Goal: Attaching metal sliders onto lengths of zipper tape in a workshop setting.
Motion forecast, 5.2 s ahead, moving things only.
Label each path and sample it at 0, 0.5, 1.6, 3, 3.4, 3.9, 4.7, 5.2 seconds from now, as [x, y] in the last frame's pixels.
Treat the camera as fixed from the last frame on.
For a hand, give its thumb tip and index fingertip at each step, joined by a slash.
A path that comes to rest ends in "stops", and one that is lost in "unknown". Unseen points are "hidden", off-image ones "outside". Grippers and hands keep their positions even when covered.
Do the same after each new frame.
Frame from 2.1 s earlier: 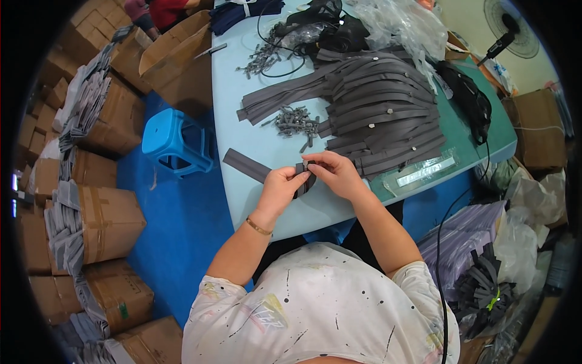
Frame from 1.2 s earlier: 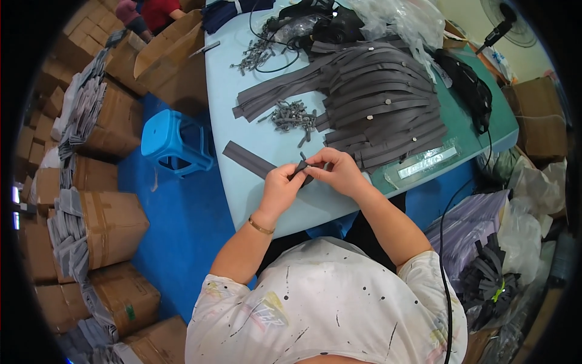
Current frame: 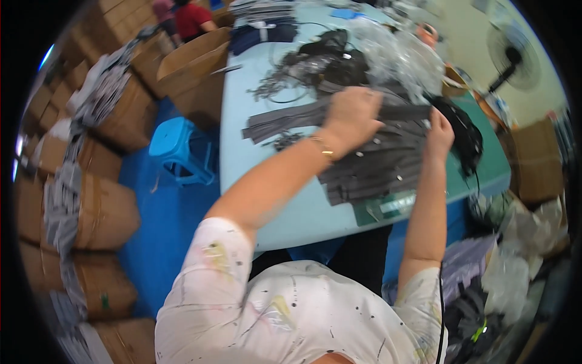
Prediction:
grey zipper tape: hidden hidden [257, 136] [255, 213] [266, 212] [293, 211] [272, 221] [271, 223]
metal zipper slider: hidden hidden hidden hidden hidden [285, 149] [288, 159] [292, 163]
right hand: [430, 109]/[427, 108] [380, 160]/[382, 147] [259, 146]/[257, 135] [259, 200]/[250, 199] [290, 160]/[289, 157] [288, 150]/[287, 149] [291, 152]/[285, 158] [293, 157]/[288, 163]

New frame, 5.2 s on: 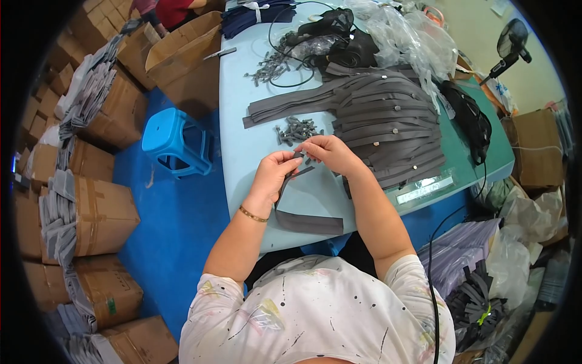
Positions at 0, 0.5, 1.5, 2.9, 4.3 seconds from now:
metal zipper slider: [303, 152] [302, 151] [291, 145] [295, 146] [296, 147]
left hand: [299, 159]/[298, 157] [298, 158]/[298, 156] [285, 147]/[287, 137] [291, 155]/[293, 150] [294, 157]/[299, 158]

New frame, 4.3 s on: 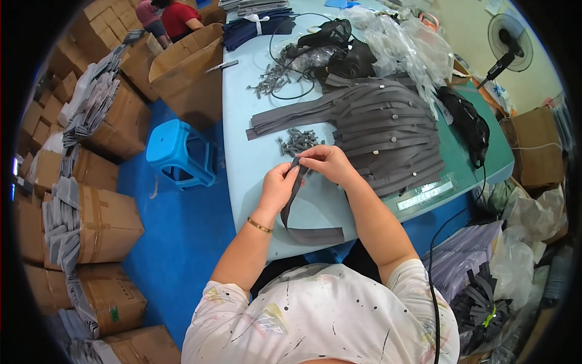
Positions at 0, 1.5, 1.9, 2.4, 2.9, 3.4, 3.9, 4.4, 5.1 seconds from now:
grey zipper tape: [287, 226] [285, 225] [289, 220] [394, 140] hidden hidden hidden hidden hidden
grey zipper tape: hidden hidden hidden hidden [289, 116] [275, 128] [265, 223] [258, 218] [296, 211]
left hand: [296, 168]/[301, 169] [296, 168]/[300, 173] [304, 159]/[306, 155] [396, 145]/[386, 143] [256, 117]/[242, 115] [258, 128]/[256, 111] [282, 187]/[283, 184] [309, 208]/[313, 206] [282, 152]/[284, 153]
right hand: [304, 163]/[300, 157] [299, 163]/[297, 160] [307, 156]/[303, 152] [430, 101]/[427, 99] [410, 103]/[424, 88] [265, 132]/[265, 121] [290, 181]/[290, 171] [307, 181]/[305, 183] [285, 138]/[286, 134]

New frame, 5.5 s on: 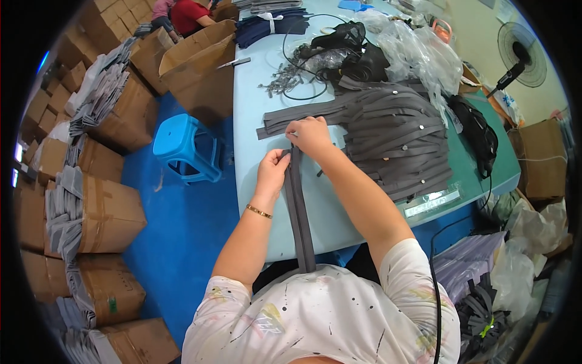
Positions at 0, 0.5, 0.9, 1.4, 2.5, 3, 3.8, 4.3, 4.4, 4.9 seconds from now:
metal zipper slider: [293, 135] [302, 150] [303, 152] [305, 153] [293, 149] [298, 154] [304, 154] stops
left hand: [288, 155]/[289, 153] [295, 157]/[298, 153] [297, 159]/[301, 157] [298, 161]/[303, 159] [290, 153]/[290, 143] [292, 157]/[295, 149] [298, 161]/[301, 152] [298, 163]/[299, 159] [299, 162]/[300, 159] [302, 163]/[304, 166]
right hand: [290, 137]/[291, 134] [308, 154]/[301, 145] [311, 156]/[300, 147] [313, 156]/[302, 149] [301, 154]/[303, 149] [301, 158]/[303, 159] [307, 161]/[309, 157] [309, 162]/[303, 153] stops

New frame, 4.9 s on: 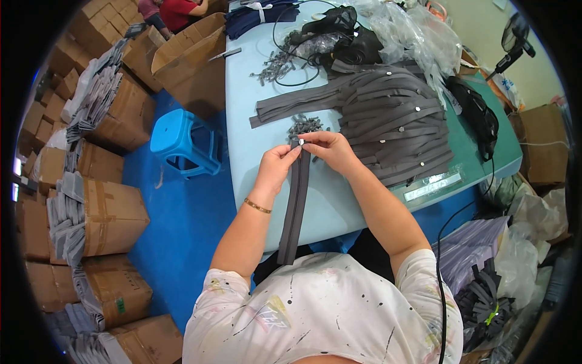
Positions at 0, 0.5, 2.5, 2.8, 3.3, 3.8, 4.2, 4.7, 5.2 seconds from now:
right hand: [306, 147]/[300, 137] [307, 149]/[300, 139] [305, 151]/[300, 141] [305, 150]/[301, 142] [306, 151]/[301, 141] [308, 148]/[305, 142] [308, 150]/[307, 147] [307, 152]/[307, 148] [306, 150]/[303, 139]

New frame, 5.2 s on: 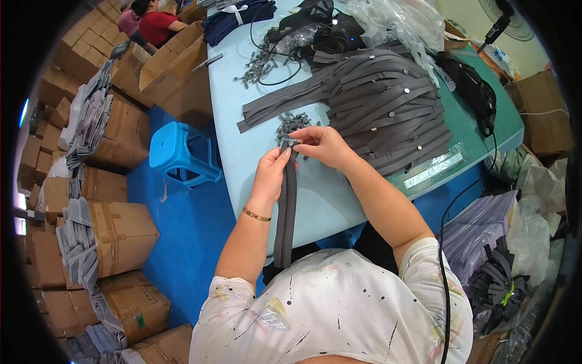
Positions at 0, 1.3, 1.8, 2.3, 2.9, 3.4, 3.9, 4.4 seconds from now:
left hand: [287, 149]/[295, 150] [278, 145]/[281, 138] [285, 147]/[289, 140] [290, 150]/[293, 141] [292, 153]/[295, 152] [293, 153]/[296, 147] [292, 151]/[293, 151] [297, 153]/[301, 155]
right hand: [296, 148]/[292, 138] [294, 158]/[297, 149] [295, 151]/[300, 144] [297, 153]/[305, 145] [301, 148]/[294, 137] stops

